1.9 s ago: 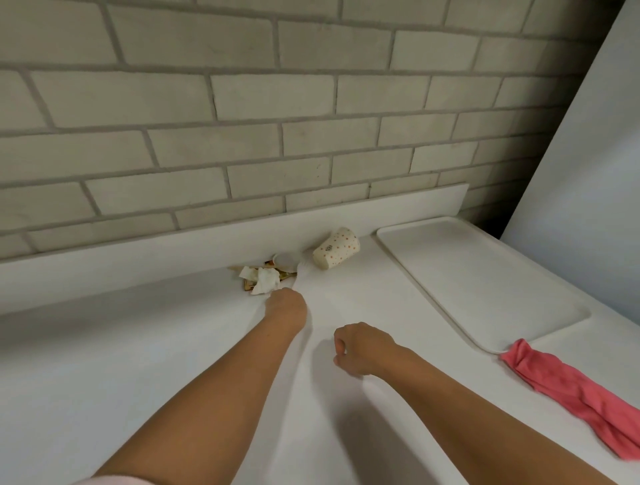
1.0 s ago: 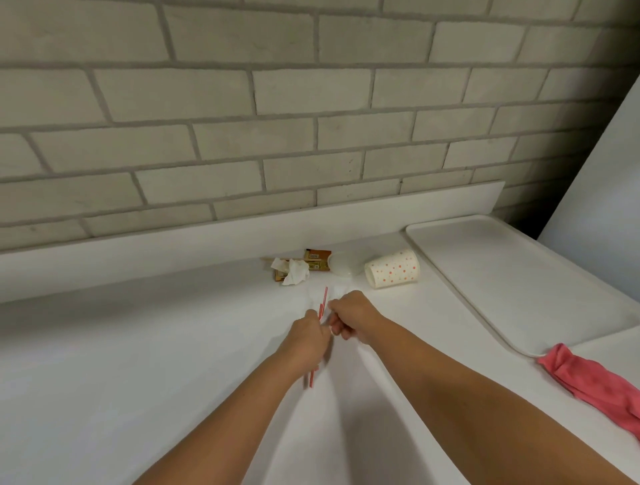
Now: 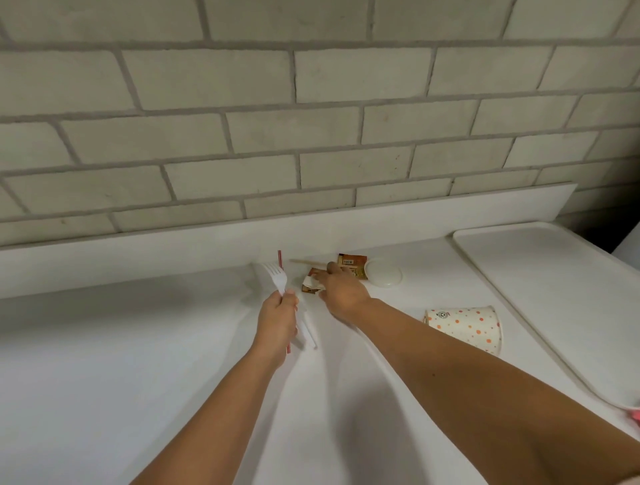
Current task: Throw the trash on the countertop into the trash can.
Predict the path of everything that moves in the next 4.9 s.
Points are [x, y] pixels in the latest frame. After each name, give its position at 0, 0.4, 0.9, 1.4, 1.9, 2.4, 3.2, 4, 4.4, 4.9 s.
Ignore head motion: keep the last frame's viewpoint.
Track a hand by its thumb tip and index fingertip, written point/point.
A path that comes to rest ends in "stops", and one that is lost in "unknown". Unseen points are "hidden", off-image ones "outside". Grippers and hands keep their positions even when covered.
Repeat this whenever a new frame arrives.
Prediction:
white plastic fork and red straw: [281, 286] [294, 288] [401, 297] outside outside outside hidden hidden hidden hidden
crumpled white napkin: [313, 283] [336, 270] [459, 312] outside outside outside hidden hidden hidden hidden
red sachet: [308, 288] [308, 288] [308, 288] [308, 288] [308, 288] [308, 288] [308, 288] [308, 288] [325, 284] [328, 282]
wooden stir stick: [306, 262] [306, 262] [306, 262] [306, 262] [306, 262] [306, 262] [306, 262] [306, 262] [306, 262] [323, 264]
left hand: [289, 289]/[296, 305] [297, 285]/[308, 306] [400, 302]/[415, 323] outside outside outside outside [365, 345]/[368, 353] [320, 293]/[321, 292] [334, 278]/[316, 276]
right hand: [323, 288]/[316, 270] [340, 277]/[333, 266] [456, 314]/[467, 335] outside outside outside outside [445, 369]/[434, 347] [399, 306]/[389, 269] [381, 292]/[381, 255]

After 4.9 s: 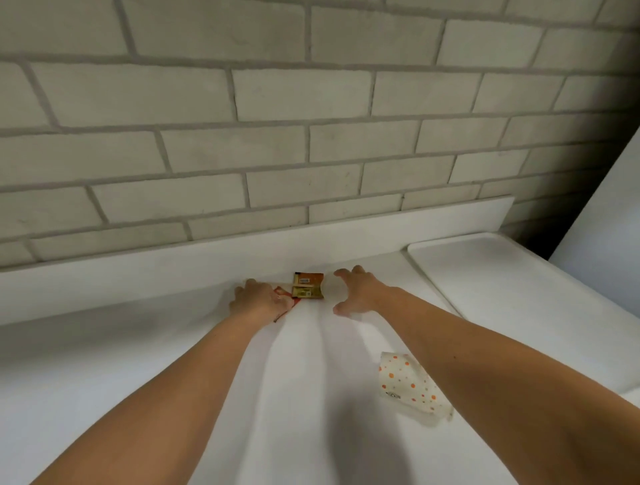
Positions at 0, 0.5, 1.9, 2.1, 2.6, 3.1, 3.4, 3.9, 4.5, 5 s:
red sachet: [285, 302] [273, 301] [290, 321] [350, 306] outside outside outside outside outside outside
brown and gold sachet: [308, 286] [308, 286] [423, 330] [496, 382] outside hidden hidden hidden hidden hidden
round white plastic lid: [337, 287] [333, 274] [421, 300] [506, 351] outside outside outside hidden hidden hidden
wooden stir stick: [282, 285] [296, 285] [318, 296] [381, 273] outside outside outside outside hidden hidden
left hand: [288, 298]/[271, 297] [277, 293]/[269, 274] [288, 315]/[289, 318] [353, 299]/[352, 299] outside outside outside outside outside [450, 458]/[478, 416]
right hand: [336, 311]/[336, 272] [338, 276]/[340, 273] [413, 317]/[419, 296] [502, 370]/[493, 344] outside outside outside outside outside outside

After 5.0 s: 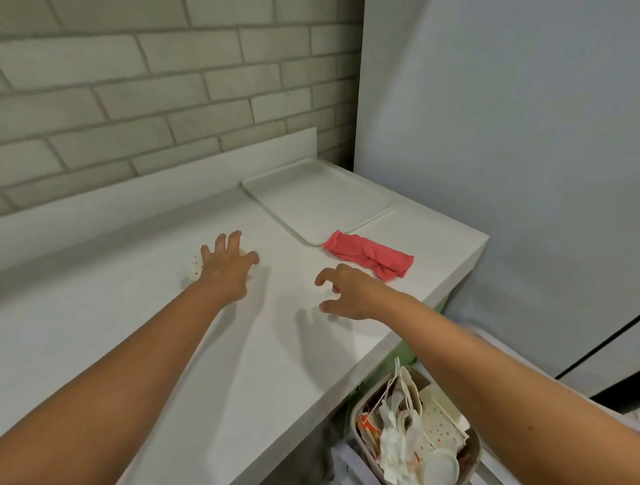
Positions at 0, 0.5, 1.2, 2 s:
polka-dot paper cup: [196, 266] [256, 260] [390, 289] [393, 410]
left hand: [237, 279]/[257, 255] [261, 274]/[257, 265] [407, 275]/[386, 244] [394, 297]/[382, 281]
right hand: [318, 304]/[314, 281] [308, 298]/[302, 273] [406, 277]/[406, 279] [411, 412]/[399, 410]

